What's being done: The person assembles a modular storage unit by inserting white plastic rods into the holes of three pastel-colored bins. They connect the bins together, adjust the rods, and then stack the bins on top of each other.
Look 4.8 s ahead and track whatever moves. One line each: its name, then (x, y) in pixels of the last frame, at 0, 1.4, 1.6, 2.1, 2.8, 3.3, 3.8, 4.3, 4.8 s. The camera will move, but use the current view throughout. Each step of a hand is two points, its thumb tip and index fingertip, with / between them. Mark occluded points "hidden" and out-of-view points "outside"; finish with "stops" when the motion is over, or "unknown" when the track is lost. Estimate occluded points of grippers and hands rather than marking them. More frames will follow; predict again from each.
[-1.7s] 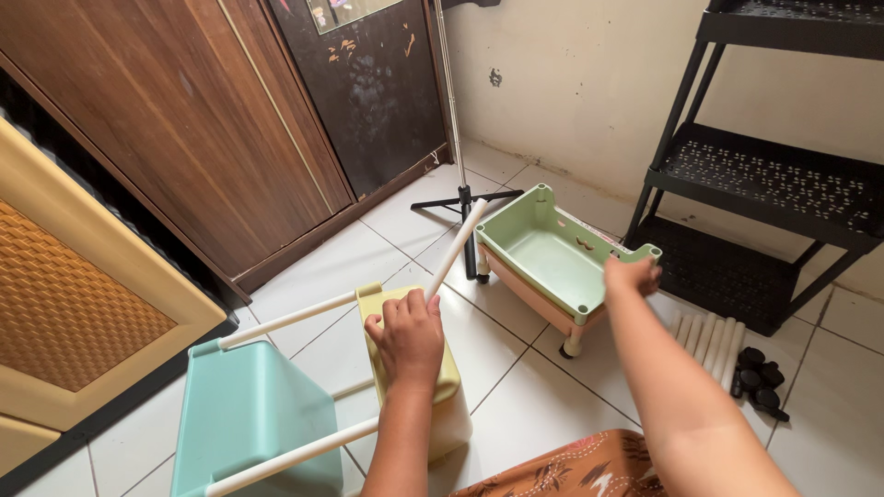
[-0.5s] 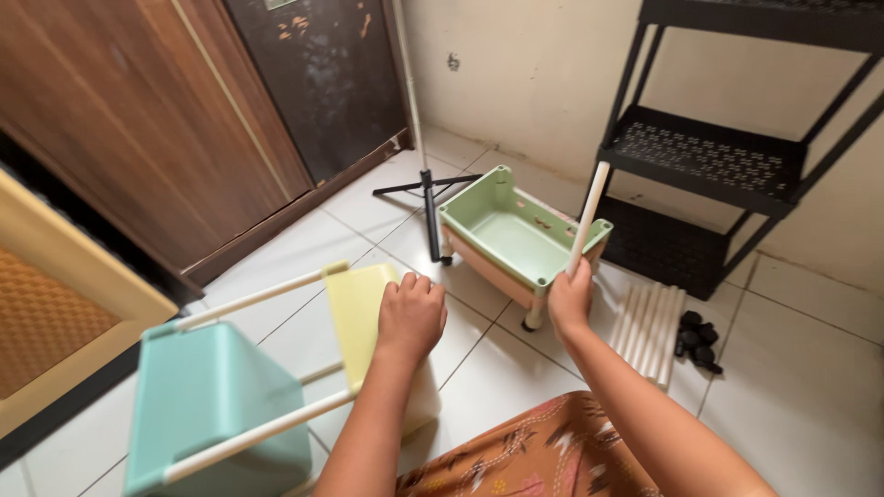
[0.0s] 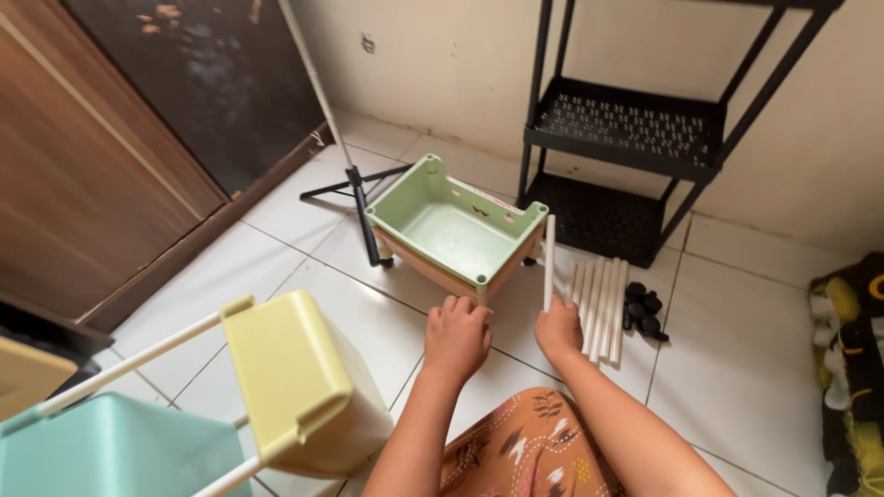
teal plastic bin: (124, 453) (134, 492) (178, 451) (227, 421) (225, 422) (225, 422) (224, 428) stops
yellow plastic bin: (307, 387) (303, 398) (342, 378) (386, 340) (384, 339) (384, 345) (382, 349) (385, 357) (383, 360)
white plastic rod: (225, 482) (214, 461) (253, 421) (317, 381) (319, 384) (319, 386) (318, 391) (317, 392) (324, 391)
white plastic rod: (131, 363) (131, 363) (179, 337) (204, 340) stops
left hand: (484, 327)/(487, 317) (262, 408)/(269, 424) (309, 389)/(306, 402) (370, 384)/(362, 391) (371, 387)/(360, 398) (372, 388)/(367, 394) (374, 394)/(370, 386) (385, 402)/(362, 404) (393, 411)/(361, 419)
right hand: (544, 314)/(555, 298) (299, 474)/(276, 414) (320, 447)/(304, 382) (380, 387)/(343, 354) (377, 385)/(346, 363) (380, 384)/(347, 366) (386, 384)/(350, 370) (390, 391)/(350, 374) (377, 400)/(349, 371)

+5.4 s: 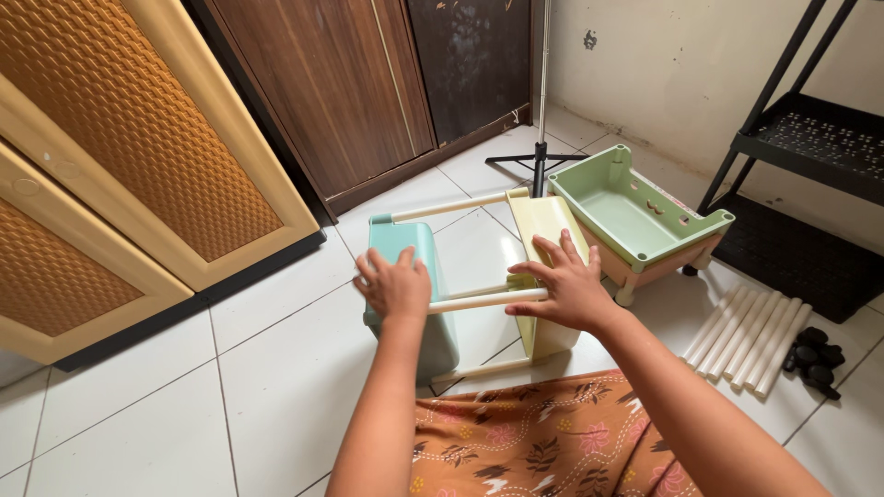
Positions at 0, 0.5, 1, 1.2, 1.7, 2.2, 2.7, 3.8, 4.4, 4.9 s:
white plastic rod: (472, 302) (474, 301) (476, 301) (476, 303) (477, 305) (486, 307) (486, 306) (498, 306) (541, 239) (564, 257)
left hand: (418, 263)/(411, 251) (415, 262)/(403, 248) (419, 264)/(406, 248) (420, 264)/(406, 248) (420, 264)/(407, 247) (413, 268)/(410, 255) (403, 266)/(404, 259) stops
right hand: (511, 313)/(514, 273) (460, 315)/(475, 303) (459, 313)/(478, 305) (459, 312)/(482, 313) (459, 311)/(486, 323) (434, 329)/(452, 312) (430, 316)/(457, 320) (457, 312)/(481, 309) (532, 236)/(535, 227) (522, 254)/(551, 248)

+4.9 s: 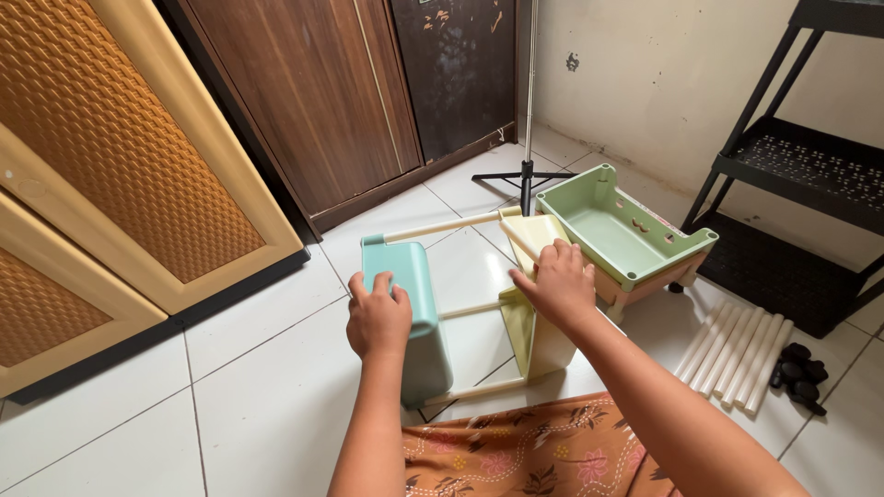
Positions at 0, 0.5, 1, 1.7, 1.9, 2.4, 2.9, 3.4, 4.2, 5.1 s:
teal plastic bin: (407, 318) (407, 318) (399, 318) (387, 309) (387, 309) (387, 309) (387, 309) (387, 309) (387, 309) (400, 338)
yellow plastic bin: (541, 295) (541, 295) (538, 278) (538, 278) (538, 278) (538, 278) (538, 278) (538, 278) (539, 299) (559, 326)
white plastic rod: (558, 276) (560, 277) (588, 257) (730, 275) (726, 303) (702, 339) hidden hidden hidden hidden
white plastic rod: (442, 226) (442, 226) (442, 226) (442, 226) (442, 226) (442, 226) (442, 226) (442, 226) (437, 229) (454, 251)
white plastic rod: (468, 311) (468, 311) (468, 311) (468, 311) (468, 311) (468, 311) (468, 311) (468, 311) (468, 311) (495, 328)
left hand: (395, 287)/(386, 274) (399, 285)/(375, 278) (425, 276)/(424, 262) (700, 317)/(699, 299) (708, 338)/(703, 330) (688, 359)/(684, 358) (702, 336)/(701, 325) (663, 271)/(662, 249) (458, 246)/(450, 218) (519, 234)/(507, 242)
right hand: (515, 273)/(544, 266) (519, 267)/(543, 267) (585, 235)/(575, 246) (745, 264)/(714, 264) (736, 310)/(730, 304) (709, 359)/(711, 347) (716, 339)/(719, 323) (672, 270)/(671, 244) (490, 251)/(491, 209) (519, 255)/(519, 227)

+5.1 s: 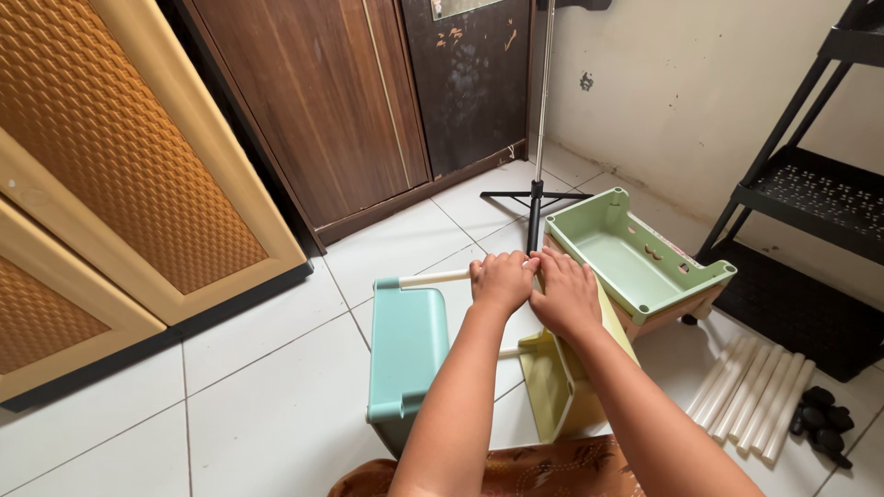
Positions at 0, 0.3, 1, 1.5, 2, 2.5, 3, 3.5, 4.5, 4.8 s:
teal plastic bin: (407, 359) (405, 360) (403, 361) (395, 347) (400, 329) (405, 336) (408, 335) (407, 335) (414, 322) (413, 319)
yellow plastic bin: (573, 356) (576, 355) (577, 354) (567, 333) (544, 317) (533, 317) (537, 315) (535, 316) (544, 314) (544, 314)
white plastic rod: (467, 273) (467, 274) (464, 276) (457, 265) (448, 309) (454, 364) (460, 371) stops
white plastic rod: (506, 353) (506, 351) (506, 352) (480, 297) (454, 242) stops
white plastic rod: hidden hidden hidden (498, 419) (481, 357) (466, 303) stops
left hand: (535, 260)/(522, 266) (532, 255)/(522, 265) (533, 254)/(525, 270) (533, 247)/(523, 259) (519, 305)/(512, 301) (520, 359)/(519, 354) (531, 368)/(524, 361) (524, 365)/(514, 361) (422, 334)/(404, 322) (422, 333)/(403, 321)
right hand: (535, 282)/(536, 252) (533, 278)/(536, 254) (531, 274)/(537, 254) (527, 269)/(536, 246) (518, 315)/(524, 294) (522, 364)/(522, 337) (533, 370)/(528, 344) (521, 374)/(524, 337) (469, 381)/(463, 369) (469, 380)/(462, 364)

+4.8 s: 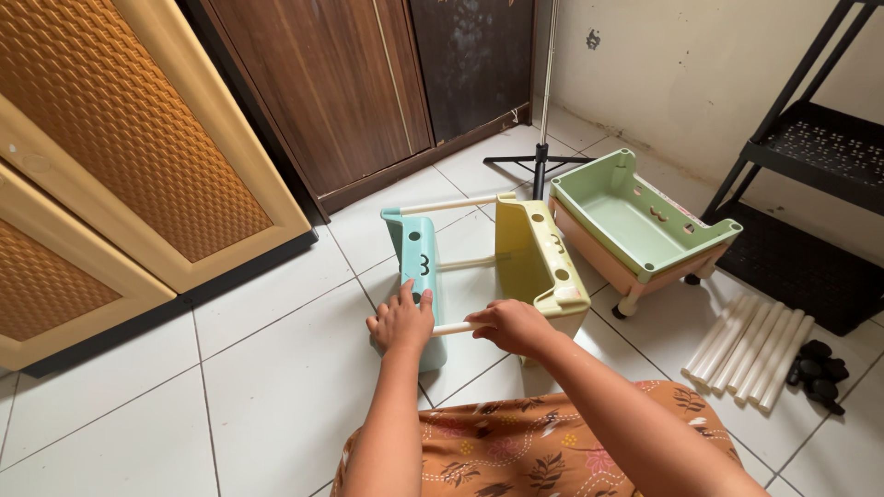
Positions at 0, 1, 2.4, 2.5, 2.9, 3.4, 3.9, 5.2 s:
teal plastic bin: (417, 284) (423, 286) (414, 287) (414, 287) (414, 287) (414, 287) (414, 287) (411, 264)
white plastic rod: (467, 326) (480, 329) (493, 258) (540, 246) (718, 252) (708, 313) (704, 312) hidden
white plastic rod: (447, 204) (447, 204) (447, 204) (447, 204) (447, 204) (447, 204) (447, 204) (446, 181)
white plastic rod: (467, 262) (467, 262) (467, 262) (467, 262) (467, 262) (467, 262) (467, 262) (465, 215)
left hand: (427, 294)/(408, 284) (422, 293)/(410, 284) (465, 283)/(466, 256) (501, 284)/(505, 253) (683, 298)/(683, 264) (707, 344)/(686, 313) (699, 348)/(682, 323) (423, 280)/(396, 276)
right hand: (474, 337)/(466, 322) (484, 336)/(481, 328) (510, 290)/(545, 242) (534, 284)/(564, 246) (709, 289)/(717, 263) (712, 344)/(726, 324) (702, 347)/(718, 328) (540, 295)/(573, 253)

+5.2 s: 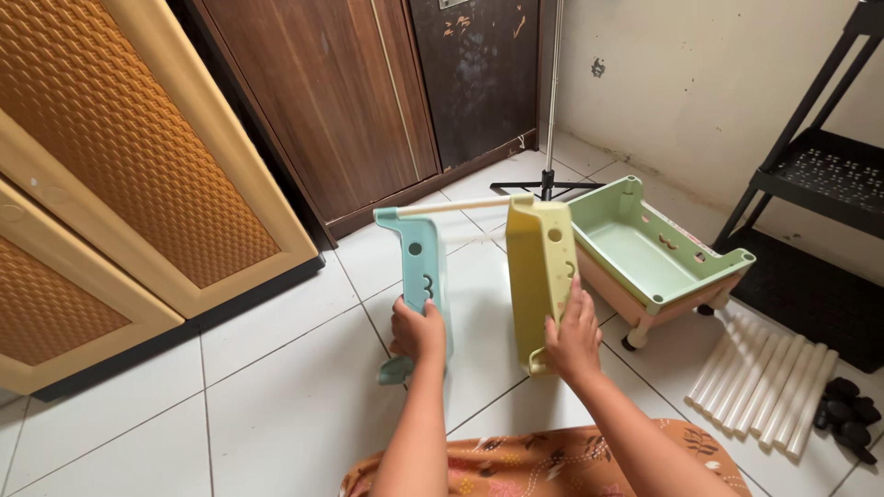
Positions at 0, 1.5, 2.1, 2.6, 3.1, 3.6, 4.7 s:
teal plastic bin: (418, 287) (409, 324) (406, 320) (412, 327) (416, 324) stops
yellow plastic bin: (541, 279) (557, 309) (559, 309) (561, 309) (563, 309) (563, 302) (563, 302)
white plastic rod: (453, 206) (465, 336) (462, 334) (482, 331) (470, 331) (487, 329) (483, 329)
left hand: (429, 304)/(403, 301) (542, 327)/(539, 322) (550, 331)/(539, 324) (436, 293)/(434, 289) (416, 298)/(418, 282) (417, 295)/(410, 280) (417, 293)/(409, 280)
right hand: (547, 321)/(581, 278) (543, 320)/(532, 296) (546, 320)/(537, 298) (542, 324)/(539, 296) (503, 343)/(522, 296) (463, 342)/(483, 333) (461, 338)/(485, 338)

